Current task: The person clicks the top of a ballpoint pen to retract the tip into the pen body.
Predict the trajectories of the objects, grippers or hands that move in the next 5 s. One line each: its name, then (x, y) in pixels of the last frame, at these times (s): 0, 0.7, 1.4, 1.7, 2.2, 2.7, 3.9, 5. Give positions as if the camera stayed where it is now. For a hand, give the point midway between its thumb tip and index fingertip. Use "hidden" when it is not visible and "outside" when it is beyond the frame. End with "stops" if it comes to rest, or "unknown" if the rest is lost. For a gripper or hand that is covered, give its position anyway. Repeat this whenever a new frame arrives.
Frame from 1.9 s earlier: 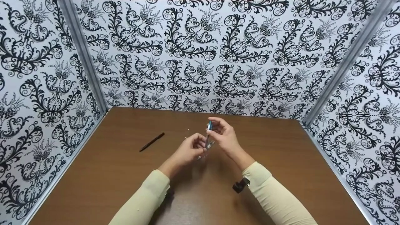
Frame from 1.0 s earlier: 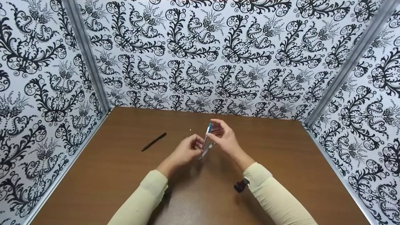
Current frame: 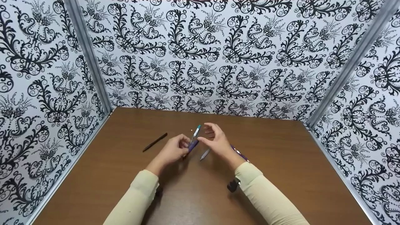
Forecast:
light blue pen: (194, 136) (184, 137) (178, 140) (178, 140) (175, 140) (171, 141) (168, 144) (168, 145)
left hand: (190, 148) (180, 149) (175, 149) (173, 149) (168, 147) (165, 147) (163, 148) (176, 147)
right hand: (202, 133) (194, 134) (189, 137) (187, 138) (185, 137) (182, 138) (182, 139) (192, 138)

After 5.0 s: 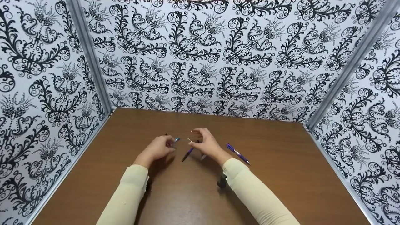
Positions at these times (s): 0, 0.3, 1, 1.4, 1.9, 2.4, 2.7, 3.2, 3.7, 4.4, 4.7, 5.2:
blue and black pen: (189, 152) (189, 152) (189, 152) (192, 149) (192, 149) (192, 149) (195, 145) (200, 140) (204, 138) stops
left hand: (176, 148) (180, 150) (189, 153) (190, 155) (189, 155) (188, 156) (192, 152) (198, 148) (203, 146) (208, 147) stops
right hand: (192, 139) (197, 139) (201, 141) (202, 141) (203, 141) (203, 142) (205, 139) (210, 132) (212, 127) stops

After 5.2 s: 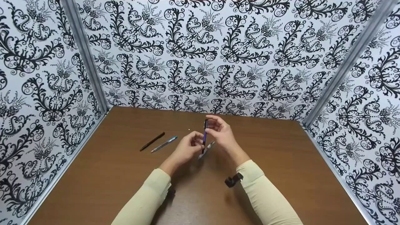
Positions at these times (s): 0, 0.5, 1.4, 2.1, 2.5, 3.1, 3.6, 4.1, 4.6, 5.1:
blue and black pen: (204, 136) (205, 135) (206, 134) (206, 134) (205, 135) (200, 137) (195, 139) (188, 140) (180, 142) (178, 143)
left hand: (205, 144) (205, 144) (205, 144) (204, 145) (202, 146) (196, 147) (191, 149) (184, 150) (177, 150) (175, 149)
right hand: (207, 125) (207, 125) (207, 125) (207, 125) (208, 125) (208, 129) (206, 133) (206, 135) stops

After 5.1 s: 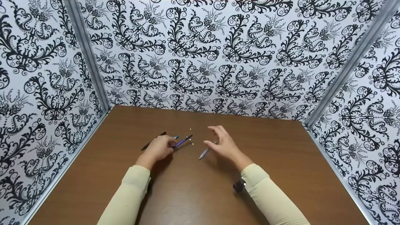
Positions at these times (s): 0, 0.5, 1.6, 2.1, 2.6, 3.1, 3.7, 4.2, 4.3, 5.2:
left hand: (176, 149) (175, 149) (174, 149) (182, 146) (194, 148) (202, 149) (205, 151) (208, 153) stops
right hand: (207, 137) (208, 137) (209, 137) (213, 138) (219, 140) (223, 141) stops

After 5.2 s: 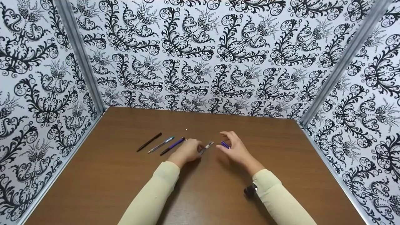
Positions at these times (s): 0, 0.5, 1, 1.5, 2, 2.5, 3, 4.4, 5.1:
silver gray pen: (206, 149) (206, 148) (208, 143) (211, 136) (212, 133) stops
left hand: (204, 153) (204, 152) (206, 148) (208, 143) (209, 141) (211, 141) stops
right hand: (219, 141) (220, 140) (220, 136) (220, 130) (221, 126) (221, 123) (219, 123) stops

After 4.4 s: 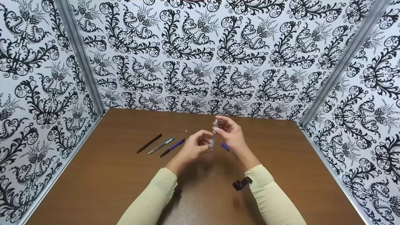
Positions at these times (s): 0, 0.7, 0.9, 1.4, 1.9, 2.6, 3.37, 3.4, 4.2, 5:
silver gray pen: (214, 135) (214, 135) (214, 135) (214, 135) (211, 136) (205, 139) (194, 145) (194, 146) (187, 149) (187, 149)
left hand: (213, 144) (212, 144) (212, 144) (212, 144) (208, 145) (199, 148) (189, 151) (188, 151) (181, 152) (181, 153)
right hand: (216, 125) (216, 124) (216, 124) (216, 125) (217, 127) (219, 137) (220, 139) stops

